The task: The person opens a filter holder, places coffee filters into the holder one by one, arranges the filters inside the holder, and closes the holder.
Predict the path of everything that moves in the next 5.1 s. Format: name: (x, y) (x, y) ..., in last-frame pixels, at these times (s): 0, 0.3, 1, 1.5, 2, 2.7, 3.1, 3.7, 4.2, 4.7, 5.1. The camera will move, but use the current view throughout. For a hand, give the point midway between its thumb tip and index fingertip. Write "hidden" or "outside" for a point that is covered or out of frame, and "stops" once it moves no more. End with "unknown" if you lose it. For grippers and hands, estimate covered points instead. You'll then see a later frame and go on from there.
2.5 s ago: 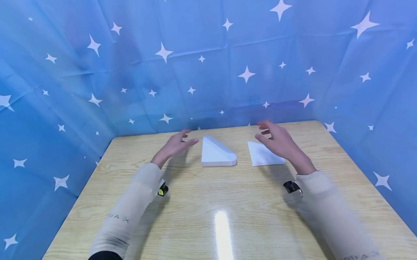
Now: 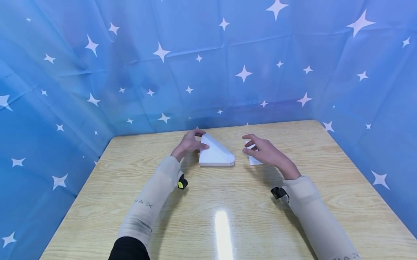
white filter holder with translucent hinged lid: (214, 153) (214, 152) (214, 153) (213, 154) (213, 156) (213, 158) (213, 160) (215, 161) (215, 162) (215, 162) (212, 165)
left hand: (212, 139) (212, 138) (211, 139) (210, 140) (210, 140) (210, 146) (210, 149) (212, 156) stops
right hand: (248, 143) (248, 144) (248, 143) (245, 143) (242, 141) (239, 141) (236, 141) (232, 142) (229, 142) (219, 144) (206, 148)

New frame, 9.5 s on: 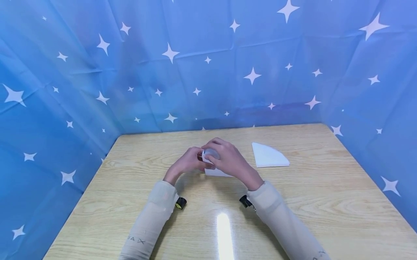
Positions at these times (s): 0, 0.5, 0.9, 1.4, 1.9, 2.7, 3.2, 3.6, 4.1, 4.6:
right hand: (209, 153) (210, 153) (211, 152) (212, 152) (215, 151) (219, 149) (223, 149) (225, 149) (227, 147) (229, 145)

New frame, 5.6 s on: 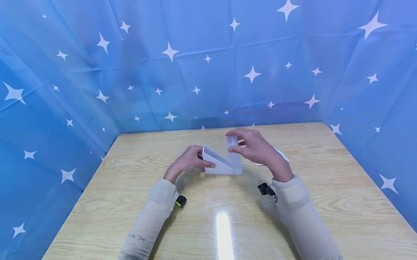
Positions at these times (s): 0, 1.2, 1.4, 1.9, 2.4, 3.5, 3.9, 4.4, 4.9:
right hand: (233, 143) (238, 143) (239, 143) (241, 142) (242, 143) (246, 142) (248, 143) (251, 143) (253, 144)

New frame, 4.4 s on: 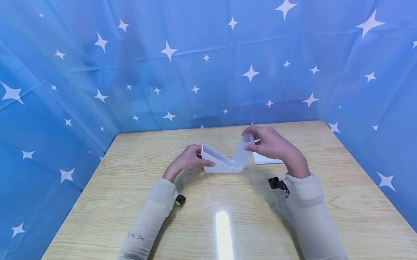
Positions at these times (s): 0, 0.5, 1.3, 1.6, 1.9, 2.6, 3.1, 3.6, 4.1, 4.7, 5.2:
right hand: (249, 142) (252, 143) (256, 144) (258, 144) (260, 144) (262, 146) (264, 147) (266, 148) (267, 149) (278, 145) (279, 142)

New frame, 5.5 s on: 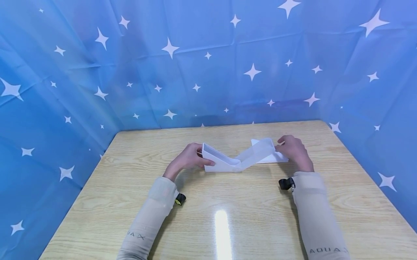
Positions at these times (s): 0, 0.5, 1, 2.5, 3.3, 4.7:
white paper coffee filter: (271, 155) (271, 155) (272, 154) (275, 147) (274, 137) (268, 125)
right hand: (282, 145) (285, 149) (283, 151) (291, 145) (292, 138) (287, 126)

